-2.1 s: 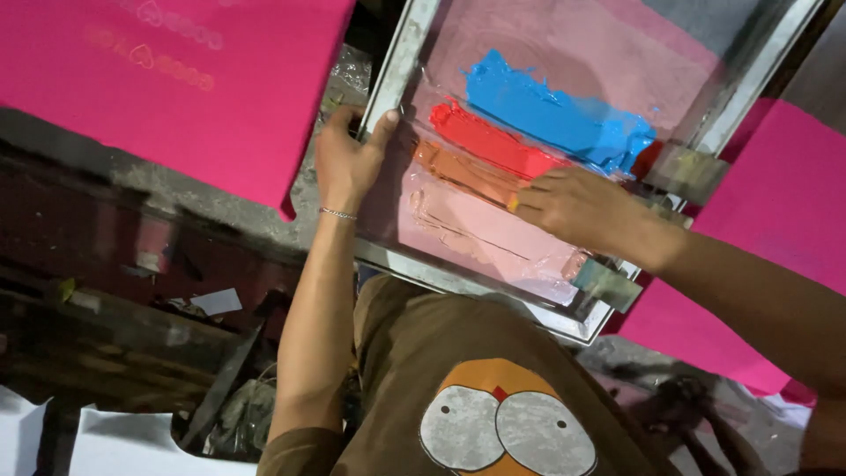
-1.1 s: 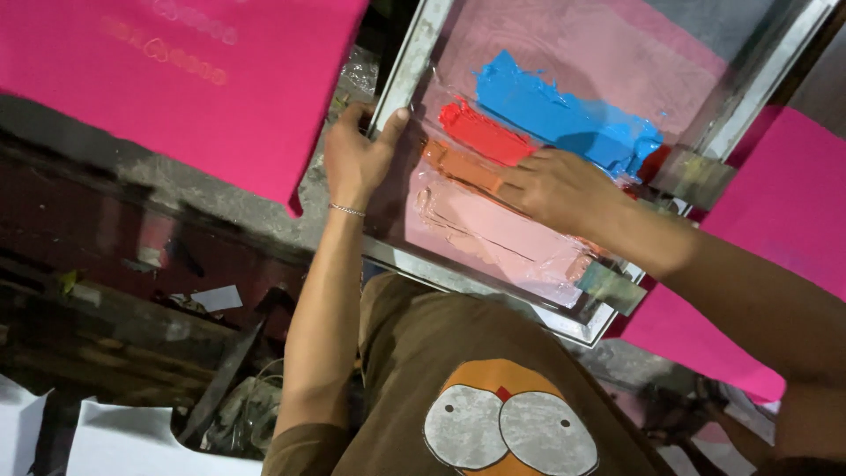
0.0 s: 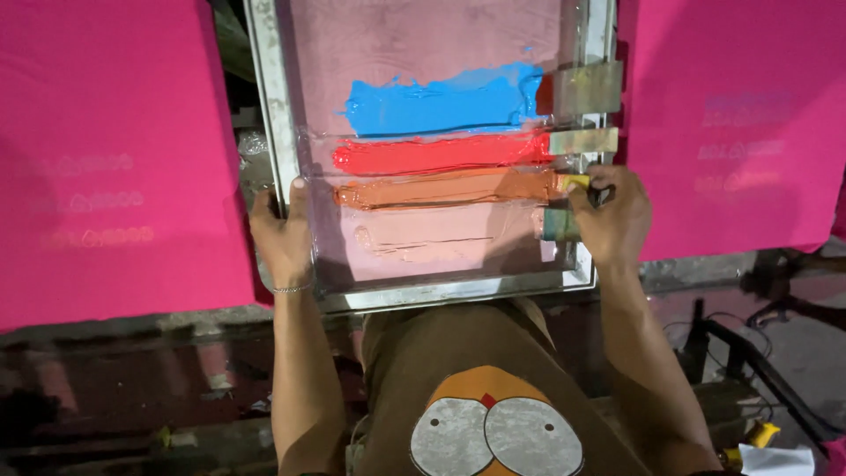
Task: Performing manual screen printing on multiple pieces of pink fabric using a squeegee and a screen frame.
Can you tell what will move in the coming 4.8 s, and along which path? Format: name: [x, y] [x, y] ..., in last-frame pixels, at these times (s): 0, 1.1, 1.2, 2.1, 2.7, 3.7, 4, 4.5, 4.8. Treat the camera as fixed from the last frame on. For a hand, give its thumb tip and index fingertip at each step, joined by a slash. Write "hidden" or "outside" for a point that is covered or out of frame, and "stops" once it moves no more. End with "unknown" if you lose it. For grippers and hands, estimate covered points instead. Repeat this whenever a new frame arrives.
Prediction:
aluminium screen printing frame: [434, 66] [432, 69] [432, 70] [430, 71] [426, 76] [424, 80] [434, 77] [430, 83] [441, 71]
green-bladed squeegee: [560, 225] [534, 236] [544, 239] [546, 229] [462, 242] [507, 232] [397, 249] [468, 242] [518, 233]
left hand: [290, 176]/[292, 196] [295, 178]/[291, 195] [293, 179]/[289, 195] [293, 177]/[288, 191] [294, 182]/[284, 192] [290, 185]/[273, 188] [288, 184]/[274, 191] [290, 182]/[283, 199] [292, 182]/[281, 194]
right hand: [573, 191]/[591, 176] [530, 234]/[540, 230] [537, 232]/[547, 232] [542, 227]/[551, 225] [462, 250]/[449, 239] [536, 225]/[500, 237] [420, 234]/[393, 249] [497, 221]/[462, 239] [557, 218]/[510, 235]

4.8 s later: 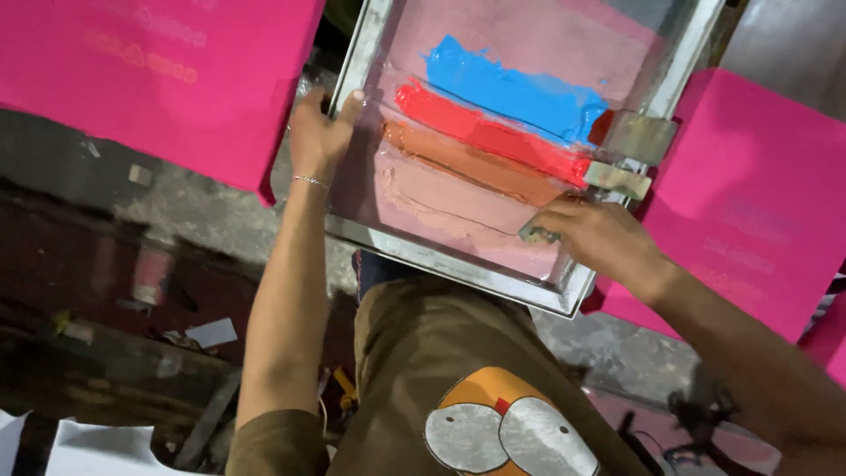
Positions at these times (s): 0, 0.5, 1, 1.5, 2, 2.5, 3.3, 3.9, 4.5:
aluminium screen printing frame: [535, 59] [538, 62] [413, 50] outside outside outside outside outside outside
green-bladed squeegee: [537, 233] [579, 247] [473, 266] [177, 122] [184, 101] [142, 81] outside [4, 51] outside
left hand: [359, 93]/[338, 104] [349, 94]/[334, 127] [181, 104]/[189, 98] outside outside outside outside outside outside
right hand: [578, 233]/[530, 231] [579, 248]/[583, 246] [487, 276]/[496, 267] [224, 146]/[245, 142] [229, 128]/[244, 124] [186, 114]/[222, 113] outside [138, 63]/[101, 80] [27, 23]/outside

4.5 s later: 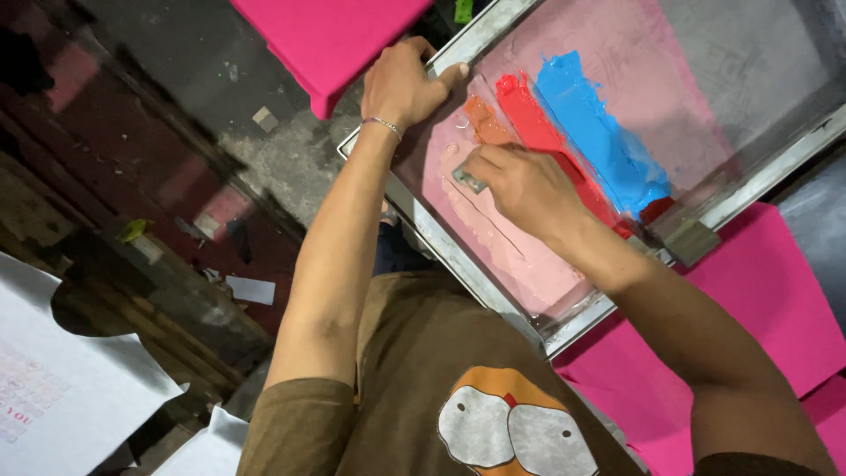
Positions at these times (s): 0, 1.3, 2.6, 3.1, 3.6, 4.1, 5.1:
small yellow squeegee: [577, 283] [577, 283] [496, 146] [507, 189] [567, 258] [499, 166] [489, 159]
green-bladed squeegee: [469, 178] [581, 308] stops
right hand: [503, 177]/[464, 173] [575, 307]/[600, 314] [511, 125]/[509, 126] [540, 158]/[523, 174] [599, 239]/[577, 235] [544, 139]/[514, 146] [522, 130]/[505, 144]

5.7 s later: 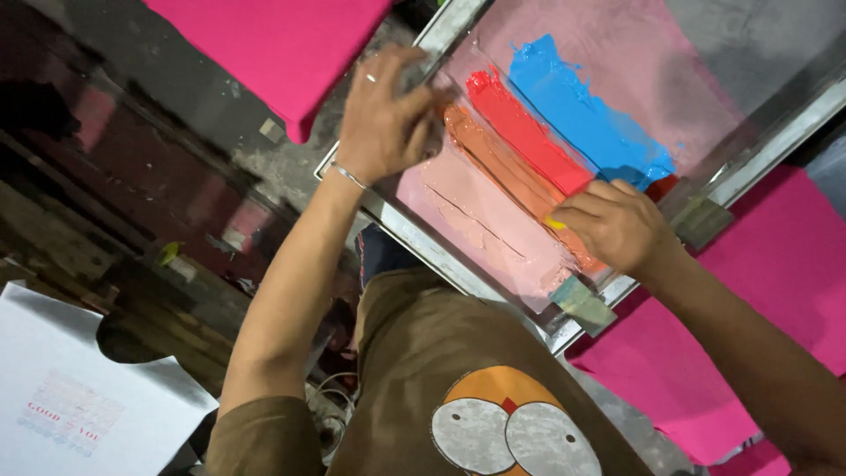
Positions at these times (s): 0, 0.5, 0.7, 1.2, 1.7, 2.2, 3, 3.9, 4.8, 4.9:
small yellow squeegee: [556, 222] [515, 157] [514, 145] [510, 143] [509, 136] [493, 148] [547, 207] [593, 235] [637, 255] [647, 259]
left hand: [429, 112]/[451, 92] [428, 133]/[453, 118] [435, 126]/[454, 113] [439, 116]/[457, 81] [458, 119]/[487, 88] [443, 130]/[482, 102] [432, 118]/[476, 97] [594, 64]/[615, 58] [541, 26]/[558, 3] [543, 53]/[547, 34]
right hand: [573, 214]/[553, 218] [530, 150]/[515, 153] [523, 145]/[512, 141] [513, 148]/[507, 137] [511, 141]/[508, 128] [499, 143]/[493, 147] [561, 201]/[550, 211] [588, 244]/[589, 228] [623, 257]/[634, 244] [632, 260]/[641, 249]

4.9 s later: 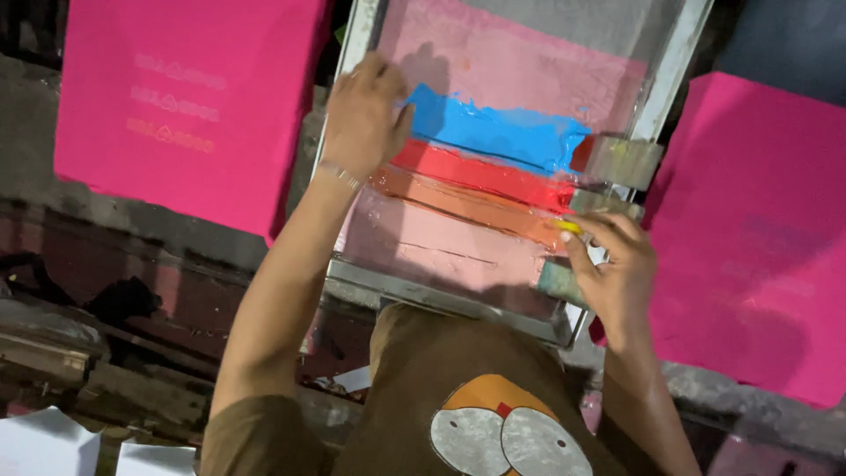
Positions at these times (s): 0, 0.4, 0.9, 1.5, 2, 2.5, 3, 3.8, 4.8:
aluminium screen printing frame: [505, 106] [500, 104] [500, 101] [500, 100] [501, 100] [492, 90] [482, 92] [487, 92] [495, 92]
small yellow squeegee: [568, 226] [578, 232] [585, 238] [576, 243] stops
narrow beige squeegee: [605, 205] [605, 205] [605, 205] [591, 191] [562, 186] [518, 165] [397, 155] [495, 194] [521, 192]
left hand: [410, 106]/[402, 94] [328, 169]/[327, 179] [326, 175]/[331, 172] [322, 174]/[313, 159] [324, 169]/[307, 155] [320, 172]/[299, 158] [315, 177]/[300, 161] stops
right hand: [566, 231]/[570, 218] [579, 239]/[588, 221] [584, 247]/[607, 239] [582, 204]/[634, 191] [568, 194]/[591, 177] [514, 176]/[531, 163] [420, 147]/[406, 148] [528, 171]/[508, 189] [554, 179]/[529, 186]

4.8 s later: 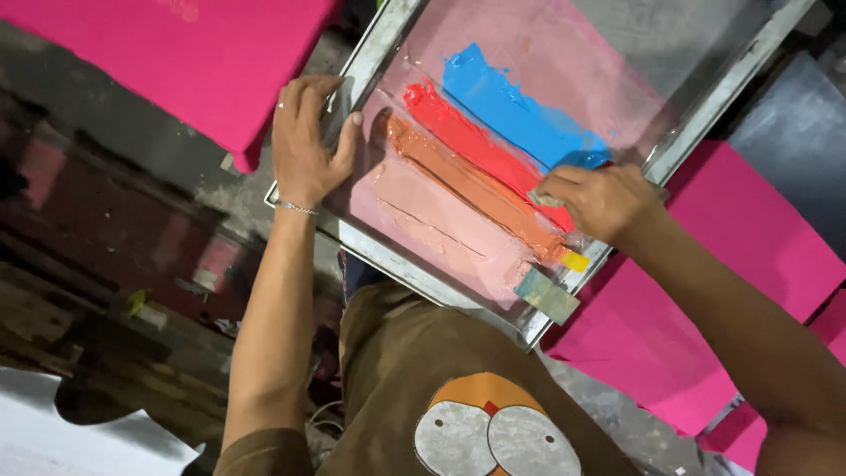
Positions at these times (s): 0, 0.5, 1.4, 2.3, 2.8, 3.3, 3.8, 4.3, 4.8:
narrow beige squeegee: [546, 197] [605, 228] [600, 235] stops
wide red-bladed squeegee: [638, 191] [638, 191] [630, 171] [467, 89] [493, 115] [546, 153] [575, 168] [471, 83] [513, 127]
left hand: [356, 111]/[340, 85] [359, 112]/[343, 77] [355, 111]/[332, 72] [352, 112]/[322, 71] [360, 113]/[329, 69] [364, 117]/[332, 70] [361, 115]/[328, 66] stops
right hand: [573, 193]/[547, 192] [588, 229]/[611, 220] [620, 171]/[630, 194] [482, 71]/[475, 94] [521, 101]/[498, 122] [566, 141]/[545, 160] [590, 183]/[575, 171] [485, 71]/[476, 91] [531, 127]/[516, 139]

